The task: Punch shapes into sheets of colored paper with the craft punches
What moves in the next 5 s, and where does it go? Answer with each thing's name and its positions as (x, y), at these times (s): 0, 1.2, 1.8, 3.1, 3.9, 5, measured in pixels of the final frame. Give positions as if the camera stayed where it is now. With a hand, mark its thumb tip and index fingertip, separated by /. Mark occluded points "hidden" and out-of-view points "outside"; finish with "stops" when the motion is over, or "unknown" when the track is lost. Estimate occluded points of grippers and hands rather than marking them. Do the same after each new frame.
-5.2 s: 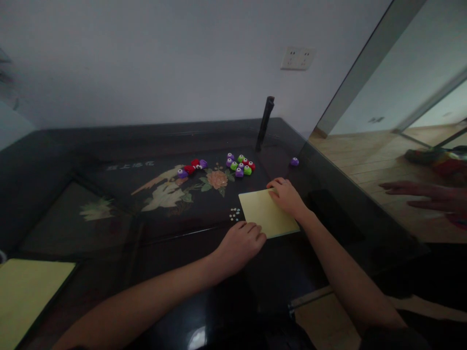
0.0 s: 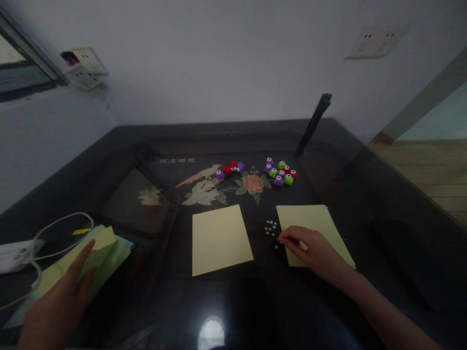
yellow paper sheet: hidden (172, 217) (225, 243) (229, 245) (231, 249) (228, 253)
purple craft punch: (220, 175) (220, 175) (220, 175) (220, 175) (220, 175) (280, 208)
right hand: (282, 240)/(279, 244) (281, 242)/(277, 245) (279, 243)/(275, 247) (250, 226)/(252, 211) (248, 193)/(248, 193) (276, 215)/(271, 197)

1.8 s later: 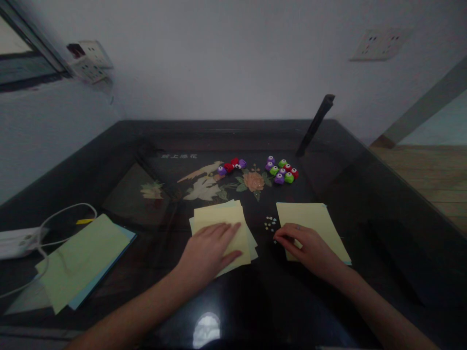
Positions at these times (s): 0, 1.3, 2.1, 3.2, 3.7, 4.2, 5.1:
yellow paper sheet: (225, 236) (229, 239) (231, 243) (228, 246) (247, 253) (246, 254) (245, 259)
purple craft punch: (221, 171) (221, 171) (221, 171) (280, 203) (286, 222) (286, 229) (284, 236)
left hand: (236, 250)/(237, 225) (237, 219)/(237, 208) (235, 214)/(234, 214) (242, 215)/(236, 220) (259, 223)/(253, 231) (258, 228)/(253, 237) (260, 232)/(254, 240)
right hand: (278, 238)/(274, 242) (250, 221)/(252, 207) (249, 189)/(249, 189) (276, 210)/(271, 193) (290, 223)/(279, 211) (283, 237)/(278, 227) (278, 243)/(275, 232)

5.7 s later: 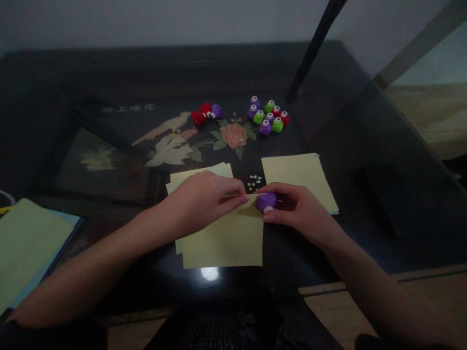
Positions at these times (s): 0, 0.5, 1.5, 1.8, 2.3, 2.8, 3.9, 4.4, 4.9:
yellow paper sheet: (223, 232) (220, 234) (221, 238) (221, 237) (221, 237) (220, 237) (219, 230) (214, 222) (210, 223)
purple craft punch: (266, 202) (263, 202) (263, 203) (263, 202) (263, 202) (262, 202) (260, 193) (262, 187) (273, 183)
left hand: (243, 198)/(239, 205) (240, 200)/(236, 205) (242, 201)/(238, 207) (242, 200)/(238, 207) (241, 200)/(237, 207) (241, 200)/(237, 207) (236, 193)/(235, 199) (233, 185)/(228, 191) (234, 193)/(232, 197)
right hand: (256, 220)/(254, 197) (257, 219)/(252, 195) (256, 211)/(252, 196) (255, 210)/(251, 196) (255, 211)/(251, 196) (254, 210)/(251, 196) (253, 204)/(251, 186) (259, 185)/(254, 181) (280, 166)/(259, 183)

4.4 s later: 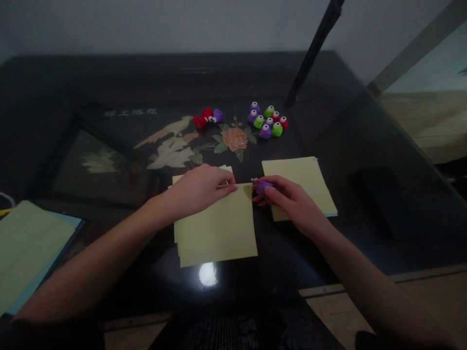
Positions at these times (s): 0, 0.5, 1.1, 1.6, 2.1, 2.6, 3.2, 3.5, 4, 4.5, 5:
yellow paper sheet: (216, 224) (212, 225) (218, 230) (215, 215) (210, 219) (206, 221) (214, 224) (232, 220) (306, 185) (301, 188) (300, 189)
purple craft punch: (263, 189) (274, 184) (276, 184) (279, 179) (320, 146) (299, 140) (285, 137) stops
left hand: (235, 187)/(230, 193) (236, 194)/(234, 199) (243, 202)/(249, 201) (232, 181)/(231, 188) (220, 181)/(232, 184) (220, 181)/(229, 185) (225, 179)/(231, 177) (232, 178)/(239, 173) (267, 202)/(279, 200) (281, 223)/(290, 205) (283, 214)/(290, 205)
right hand: (261, 187)/(255, 183) (281, 168)/(261, 185) (283, 169)/(262, 185) (282, 175)/(274, 168) (313, 149)/(312, 138) (296, 144)/(297, 138) (283, 140)/(284, 136) (256, 196)/(257, 193) (329, 172)/(326, 168) (318, 173)/(321, 163) (302, 157)/(296, 158)

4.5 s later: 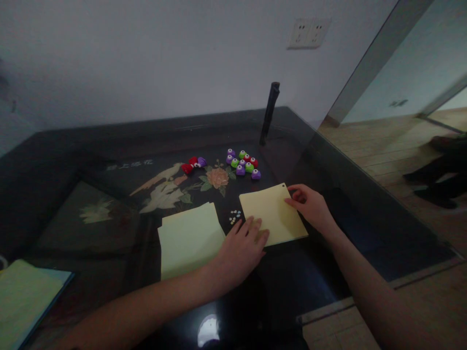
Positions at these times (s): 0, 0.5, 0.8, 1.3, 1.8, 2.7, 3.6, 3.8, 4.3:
light green paper sheet: (191, 242) (191, 242) (191, 242) (191, 242) (197, 247) (192, 250) (180, 251) (186, 253) (188, 249)
left hand: (261, 251)/(267, 232) (260, 242)/(266, 232) (261, 240)/(266, 231) (223, 233)/(229, 223) (194, 236)/(186, 218) (187, 239)/(182, 222) (162, 225)/(169, 224) (162, 232)/(166, 231) (171, 228)/(174, 231)
right hand: (286, 200)/(287, 191) (271, 188)/(268, 189) (272, 191)/(269, 191) (272, 187)/(270, 188) (227, 241)/(223, 247) (230, 243)/(225, 247) (232, 237)/(228, 235) (223, 253)/(218, 237) (226, 228)/(230, 236)

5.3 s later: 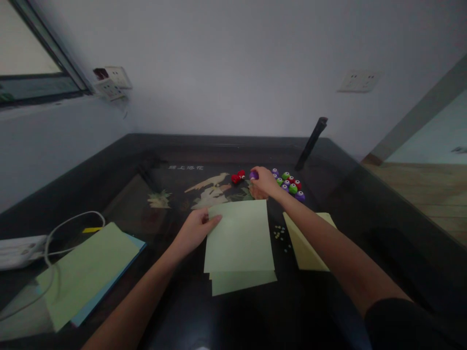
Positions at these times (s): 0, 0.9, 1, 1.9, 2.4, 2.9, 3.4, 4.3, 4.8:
light green paper sheet: (239, 235) (258, 257) (259, 257) (257, 262) stops
purple craft punch: (254, 175) (296, 222) (294, 224) (290, 227) stops
left hand: (225, 217)/(223, 220) (242, 234)/(234, 241) (241, 235)/(234, 242) (242, 239)/(235, 248) stops
right hand: (248, 177)/(250, 171) (299, 218)/(288, 219) (297, 221)/(286, 220) (289, 228)/(283, 222) (286, 230)/(281, 224) stops

